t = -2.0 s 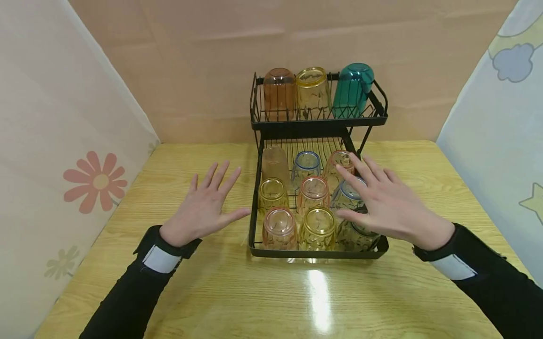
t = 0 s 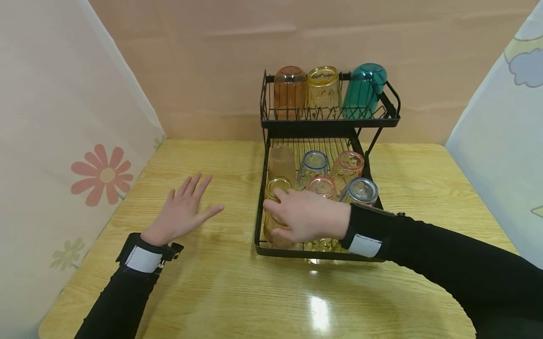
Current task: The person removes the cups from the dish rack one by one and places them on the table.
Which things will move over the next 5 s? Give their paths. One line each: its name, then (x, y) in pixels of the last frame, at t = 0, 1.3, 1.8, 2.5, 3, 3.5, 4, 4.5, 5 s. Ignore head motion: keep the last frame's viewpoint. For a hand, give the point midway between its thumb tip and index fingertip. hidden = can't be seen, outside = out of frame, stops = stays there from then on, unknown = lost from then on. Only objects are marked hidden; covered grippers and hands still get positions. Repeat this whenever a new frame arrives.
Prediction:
pink glass cup: (278, 230) (281, 171) (267, 172) (242, 179) (211, 171) (184, 167) (173, 167) stops
left hand: (217, 193) (258, 156) (253, 154) (232, 167) (203, 157) (182, 154) (171, 154) (168, 150) (187, 143)
right hand: (272, 221) (297, 162) (274, 168) (265, 198) (272, 213) (273, 198) (267, 188) (264, 191) (263, 198)

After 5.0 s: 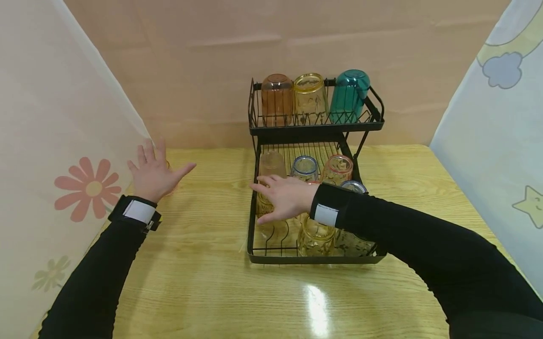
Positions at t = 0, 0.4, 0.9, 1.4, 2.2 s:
yellow glass cup: (267, 204) (267, 204) (270, 207) (279, 197) (288, 173)
left hand: (176, 152) (211, 162) (241, 179) (252, 177) (238, 159)
right hand: (255, 204) (258, 207) (261, 206) (270, 197) (283, 166)

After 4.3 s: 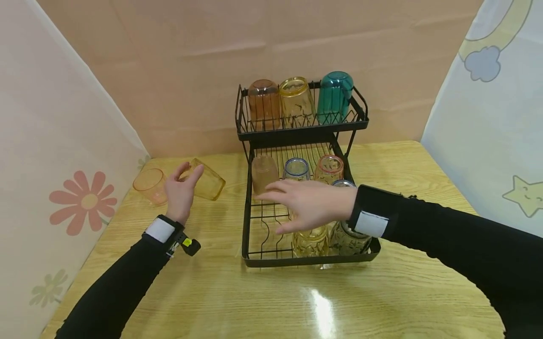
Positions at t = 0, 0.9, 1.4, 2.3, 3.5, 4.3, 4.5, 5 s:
yellow glass cup: (204, 180) (186, 179) (186, 181) (180, 181) stops
left hand: (196, 163) (188, 166) (187, 168) (192, 164) (215, 166) (220, 169) stops
right hand: (268, 215) (302, 198) (308, 183) (280, 170) (256, 165) (257, 161) (262, 156) (282, 160)

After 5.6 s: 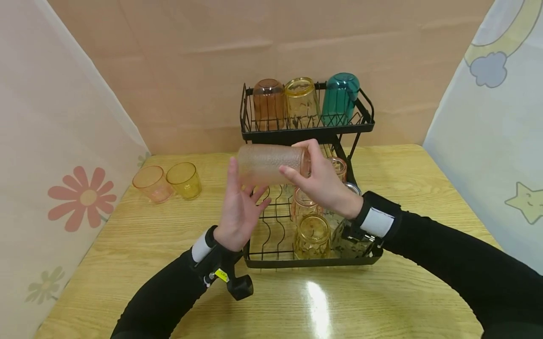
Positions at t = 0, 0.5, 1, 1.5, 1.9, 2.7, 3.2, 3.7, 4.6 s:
tall frosted peach cup: (271, 165) (265, 172) (255, 183) (226, 183) (222, 175) (217, 175) stops
left hand: (243, 162) (239, 155) (233, 164) (206, 172) (211, 161) (219, 162) (216, 161) (207, 157) (201, 164)
right hand: (291, 159) (281, 171) (279, 188) (303, 214) (320, 216) (330, 221) (319, 242) (299, 251) (302, 245)

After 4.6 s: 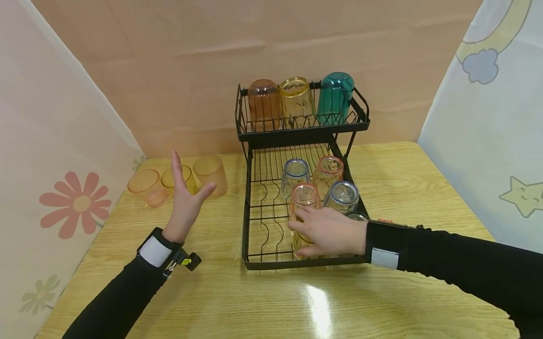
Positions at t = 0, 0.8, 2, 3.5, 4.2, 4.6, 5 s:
yellow glass cup: (307, 238) (305, 231) (291, 179) (259, 204) (206, 226) (178, 223) (157, 220)
left hand: (196, 166) (228, 182) (265, 178) (248, 190) (201, 214) (168, 209) (147, 211)
right hand: (300, 246) (297, 228) (303, 163) (281, 215) (300, 238) (308, 223) (312, 206)

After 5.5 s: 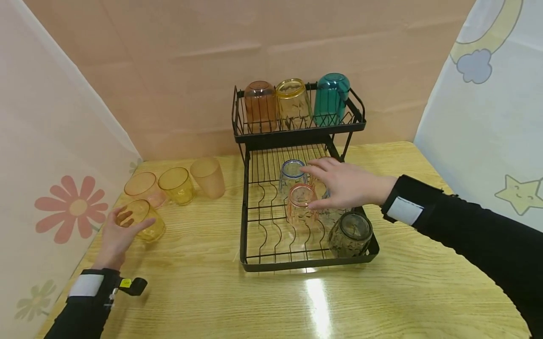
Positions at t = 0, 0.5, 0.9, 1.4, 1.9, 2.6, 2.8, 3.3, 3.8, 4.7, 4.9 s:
pink glass cup: (302, 205) (302, 205) (302, 205) (302, 205) (302, 205) (299, 206) (295, 199) (282, 182) (246, 171) (227, 180) (225, 183)
left hand: (134, 213) (133, 209) (131, 205) (119, 183) (157, 166) (185, 164) (194, 162) (211, 157) (218, 167) (212, 168) (211, 170)
right hand: (308, 188) (297, 188) (283, 192) (279, 205) (288, 212) (291, 210) (287, 202) (280, 180) (249, 161) (233, 179) (230, 184)

